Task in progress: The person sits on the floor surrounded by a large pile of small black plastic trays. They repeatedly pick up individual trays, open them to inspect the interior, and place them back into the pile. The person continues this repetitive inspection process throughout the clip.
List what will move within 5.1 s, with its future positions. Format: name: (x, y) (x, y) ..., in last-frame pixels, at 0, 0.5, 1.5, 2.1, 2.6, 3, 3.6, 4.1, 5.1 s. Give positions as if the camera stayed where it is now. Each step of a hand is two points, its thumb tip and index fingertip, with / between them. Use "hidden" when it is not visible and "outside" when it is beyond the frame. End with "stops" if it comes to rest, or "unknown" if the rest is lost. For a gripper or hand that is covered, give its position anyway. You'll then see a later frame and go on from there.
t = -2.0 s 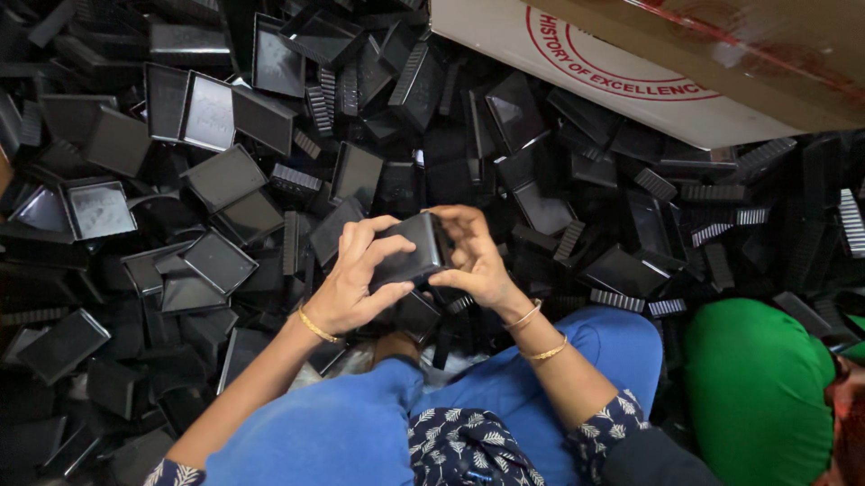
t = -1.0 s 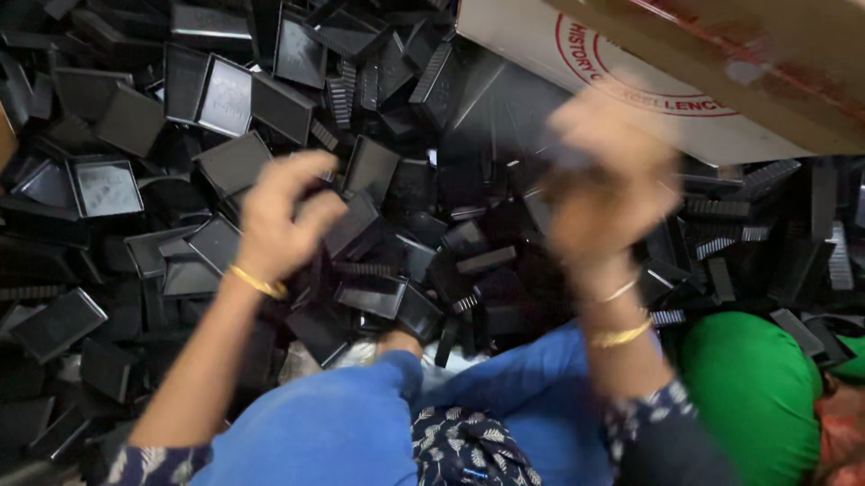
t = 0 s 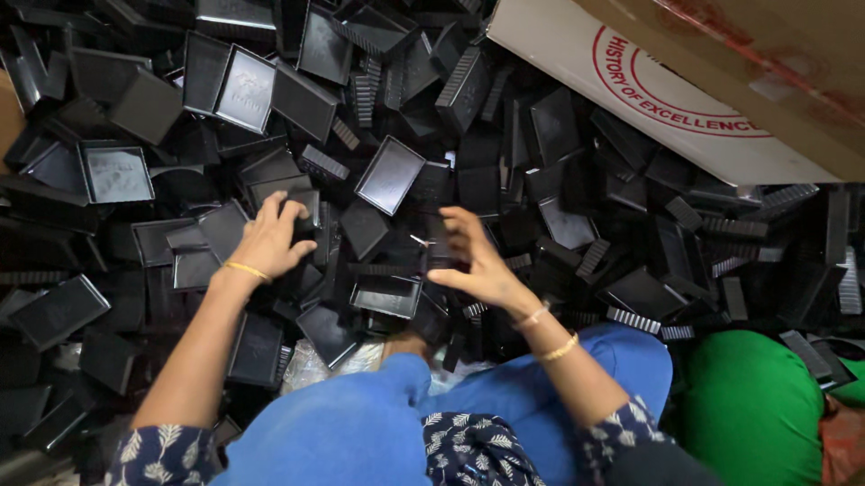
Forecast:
black plastic lid: (286, 203) (385, 255) (446, 223) hidden hidden hidden hidden hidden hidden
black plastic tray: (439, 246) (438, 261) (466, 233) hidden hidden hidden hidden hidden hidden
black plastic lid: (224, 229) (224, 229) (224, 229) (223, 226) (303, 202) (409, 244) (430, 247) (531, 150) hidden
black plastic tray: hidden hidden hidden (363, 233) (401, 241) (437, 243) (439, 256) (537, 158) hidden
left hand: (315, 250)/(302, 211) (397, 285)/(382, 231) (370, 252)/(361, 219) (245, 236)/(181, 195) (294, 217)/(282, 198) (410, 271)/(405, 236) (434, 299)/(426, 242) (345, 232)/(334, 202) (260, 216)/(233, 209)
right hand: (433, 278)/(443, 213) (437, 295)/(447, 233) (525, 229)/(514, 205) (345, 256)/(351, 225) (400, 274)/(410, 215) (419, 287)/(438, 202) (435, 271)/(453, 198) (640, 194)/(647, 159) (385, 240)/(403, 212)

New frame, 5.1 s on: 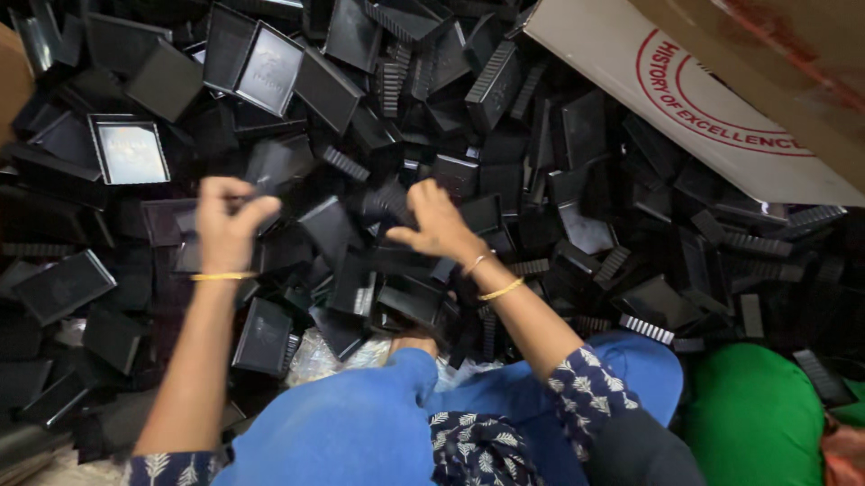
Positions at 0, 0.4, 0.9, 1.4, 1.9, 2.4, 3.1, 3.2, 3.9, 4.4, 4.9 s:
black plastic lid: (270, 170) (390, 234) (428, 246) (430, 227) hidden hidden hidden hidden hidden hidden hidden
black ribbed plastic tray: (392, 205) (431, 221) (457, 245) (434, 235) hidden hidden hidden hidden hidden hidden hidden
black plastic lid: (220, 220) (220, 220) (220, 220) (220, 220) (220, 219) (221, 218) (446, 239) (450, 246) (445, 233) (469, 227) hidden
black ribbed plastic tray: hidden hidden hidden hidden (376, 207) (381, 217) (473, 228) (474, 237) (459, 240) (470, 237) hidden
left hand: (273, 201)/(246, 191) (393, 268)/(390, 214) (429, 296)/(438, 237) (416, 258)/(414, 220) (223, 183)/(218, 157) (233, 241)/(224, 214) (449, 262)/(449, 211) (452, 278)/(457, 225) (446, 278)/(466, 234) (431, 262)/(437, 224) (228, 175)/(217, 147)
right hand: (396, 232)/(416, 205) (420, 261)/(435, 177) (436, 300)/(458, 196) (456, 254)/(471, 195) (663, 72)/(717, 46) (366, 241)/(378, 203) (466, 248)/(487, 185) (458, 256)/(484, 191) (460, 275)/(482, 193) (489, 245)/(489, 194) (686, 106)/(741, 82)

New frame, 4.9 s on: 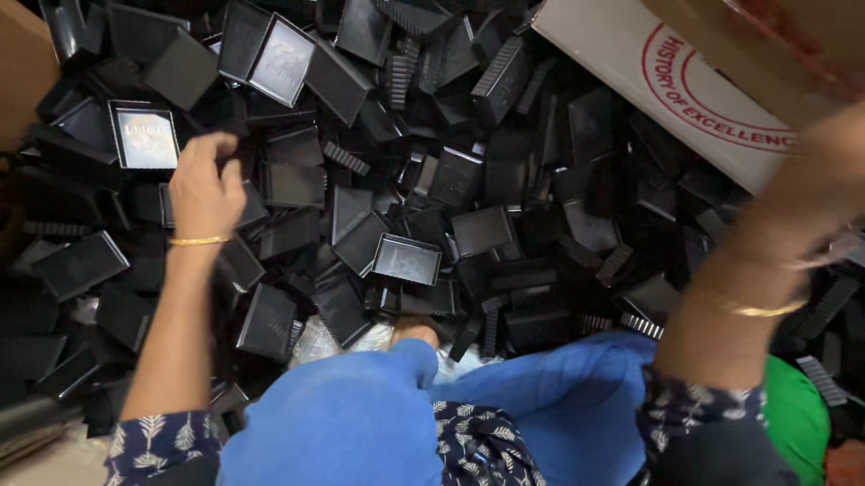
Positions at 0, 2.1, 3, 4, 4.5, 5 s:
black plastic lid: (191, 205) (191, 205) (201, 205) (434, 247) (452, 248) hidden
black ribbed plastic tray: hidden hidden (454, 234) (453, 253) (450, 256) hidden
left hand: (240, 163)/(230, 135) (277, 165)/(270, 144) (257, 192)/(244, 180) (428, 295)/(440, 248) (411, 268)/(415, 233) (199, 159)/(184, 152)
right hand: (689, 101)/(744, 77) (731, 68)/(771, 26) (462, 268)/(481, 213) (459, 280)/(463, 213) (461, 263)/(459, 230) (605, 153)/(630, 132)

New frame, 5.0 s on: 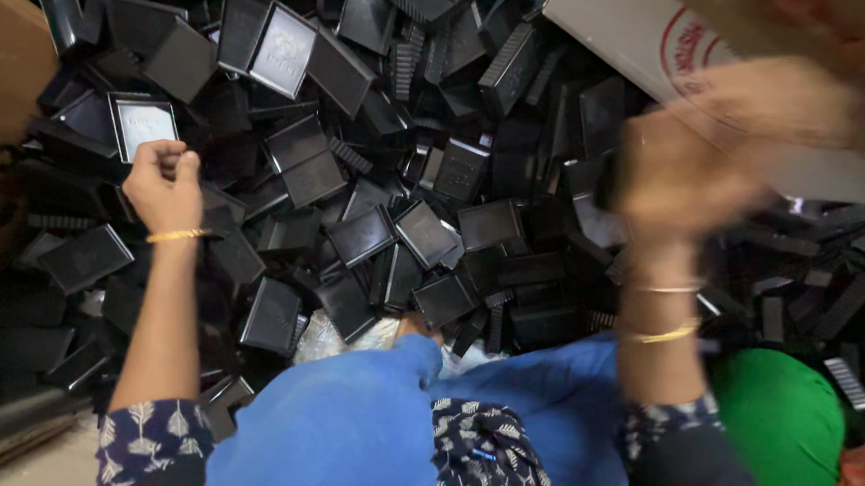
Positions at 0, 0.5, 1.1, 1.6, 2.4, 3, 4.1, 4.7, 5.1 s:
black plastic lid: hidden (196, 212) (282, 132) (438, 247) (447, 234) (435, 224) (429, 252) (453, 235) hidden
black ribbed plastic tray: (489, 225) (498, 226) (502, 213) (455, 251) (449, 225) (449, 224) (455, 253) (455, 229) hidden
left hand: (200, 151)/(185, 144) (243, 206)/(195, 182) (266, 157)/(263, 163) (418, 282)/(441, 240) (425, 250)/(416, 207) (431, 244)/(408, 195) (439, 286)/(434, 225) (419, 260)/(429, 218) (271, 157)/(252, 129)
right hand: (615, 144)/(642, 122) (488, 267)/(471, 220) (508, 247)/(503, 192) (463, 287)/(472, 193) (464, 247)/(462, 212) (444, 255)/(490, 202) (441, 300)/(452, 226) (488, 227)/(486, 191) unknown

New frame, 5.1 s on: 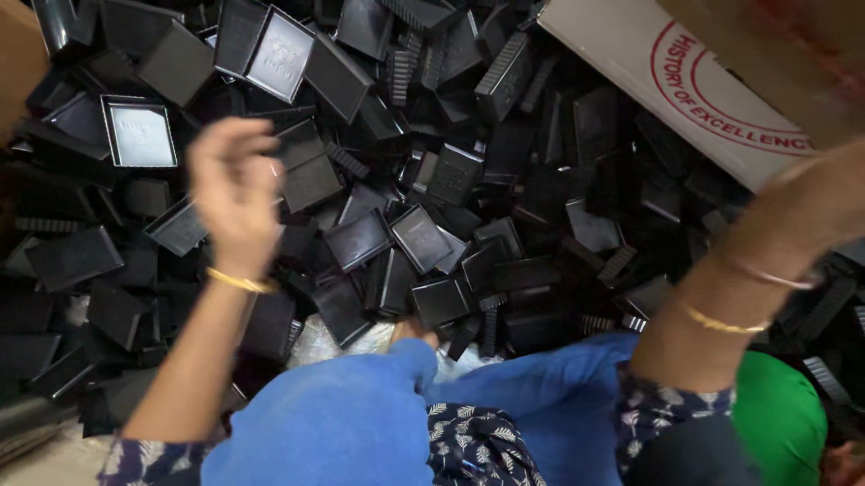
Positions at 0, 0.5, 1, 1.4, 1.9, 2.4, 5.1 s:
black plastic tray: (180, 225) (203, 215) (333, 107) (338, 80) stops
black plastic lid: hidden hidden hidden (252, 208) (257, 204) (425, 258) hidden
black plastic tray: (420, 239) (419, 232) (440, 223) (459, 221) (498, 249) (463, 257) hidden
left hand: (266, 161)/(248, 132) (216, 223)/(177, 199) (218, 127)/(224, 117) (272, 223)/(254, 189) (271, 223)/(252, 190) (415, 297)/(426, 249) (358, 225)/(359, 218)

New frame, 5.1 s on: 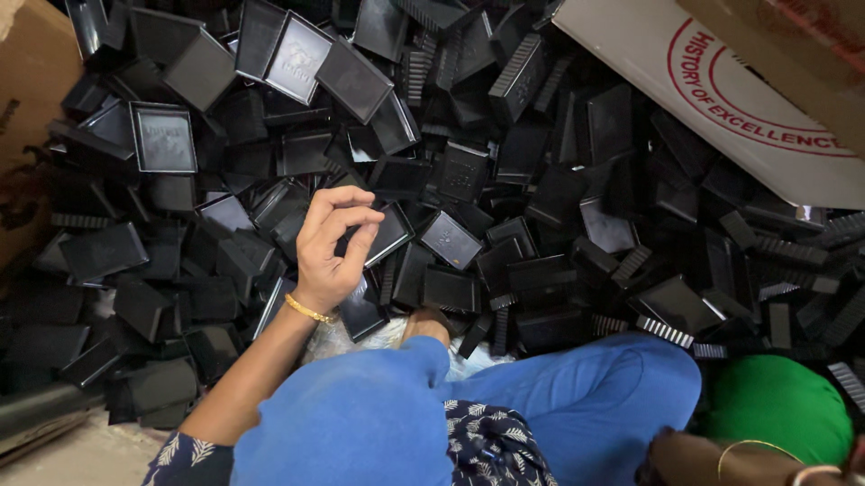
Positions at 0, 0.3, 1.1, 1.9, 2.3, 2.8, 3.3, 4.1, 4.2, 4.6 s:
black ribbed plastic tray: (451, 240) (451, 240) (450, 238) (557, 223) (644, 213) (522, 239) (528, 230) (527, 233) (520, 240) (515, 239)
black plastic lid: hidden hidden hidden (362, 277) (400, 173) (497, 257) (509, 245) (507, 244) (501, 247) (500, 233)
left hand: (372, 224)/(374, 216) (364, 221)/(366, 213) (374, 262)/(373, 216) (359, 295)/(347, 267) (380, 174)/(385, 144) (490, 307)/(511, 235) (516, 284)/(518, 239) (503, 290)/(515, 214) (504, 302)/(514, 217) (506, 275)/(519, 209)

